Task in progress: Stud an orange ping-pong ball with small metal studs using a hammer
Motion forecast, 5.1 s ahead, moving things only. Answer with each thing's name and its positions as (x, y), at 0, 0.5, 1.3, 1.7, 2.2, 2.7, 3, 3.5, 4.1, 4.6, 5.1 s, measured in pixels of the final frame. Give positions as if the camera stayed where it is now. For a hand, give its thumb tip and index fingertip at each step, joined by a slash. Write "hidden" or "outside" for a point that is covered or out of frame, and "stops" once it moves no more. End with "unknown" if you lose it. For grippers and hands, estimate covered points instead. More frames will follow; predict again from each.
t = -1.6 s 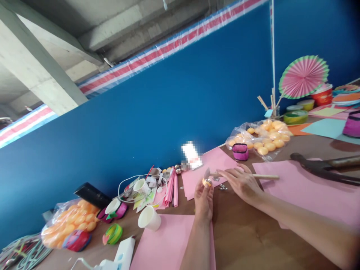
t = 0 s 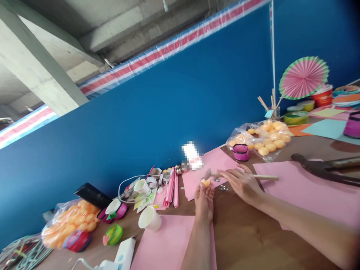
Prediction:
small hammer with light wooden handle: (242, 176) (256, 167) (264, 170) stops
right hand: (229, 177)/(218, 170) (236, 165)/(230, 162) (236, 168)/(230, 166) (227, 183)/(223, 185) (230, 186)/(225, 186) stops

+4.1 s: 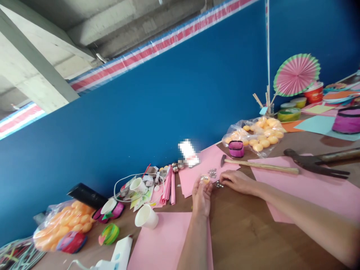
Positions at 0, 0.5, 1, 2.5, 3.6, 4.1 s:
left hand: (204, 180)/(201, 175) (204, 180)/(201, 175) (204, 180)/(202, 175) (209, 181)/(208, 175) stops
right hand: (224, 181)/(222, 184) (225, 182)/(223, 185) (224, 182)/(221, 184) (218, 179)/(219, 180) stops

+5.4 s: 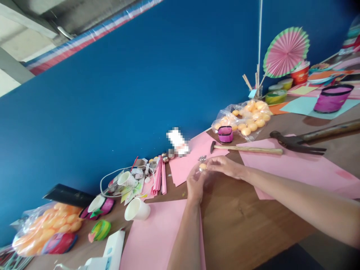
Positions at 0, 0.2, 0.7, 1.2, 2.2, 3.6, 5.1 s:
right hand: (208, 167)/(208, 171) (208, 167)/(208, 171) (208, 167)/(208, 171) (208, 168)/(209, 172) (208, 169)/(211, 170) (206, 169)/(208, 169) (236, 157)/(227, 152)

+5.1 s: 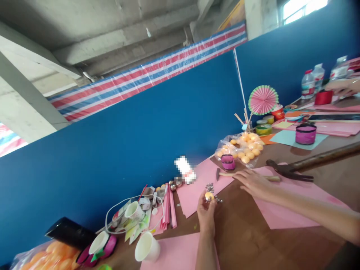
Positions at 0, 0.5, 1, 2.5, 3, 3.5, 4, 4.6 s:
small hammer with light wooden handle: (247, 176) (244, 186) (239, 198) (239, 204) (239, 209) stops
left hand: (214, 198)/(206, 190) (212, 199)/(204, 191) (213, 199)/(207, 190) (217, 201)/(209, 192) (215, 200)/(208, 189) (215, 200)/(208, 191) (212, 199)/(208, 197) (212, 199)/(208, 192)

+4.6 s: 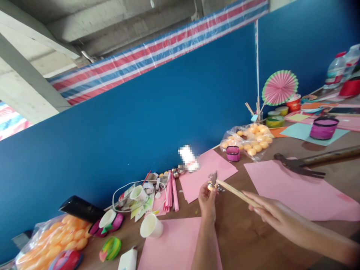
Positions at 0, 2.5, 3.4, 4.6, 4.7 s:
small hammer with light wooden handle: (244, 197) hidden (264, 176) stops
left hand: (215, 188)/(210, 181) (211, 186)/(208, 182) (201, 184)/(206, 182) stops

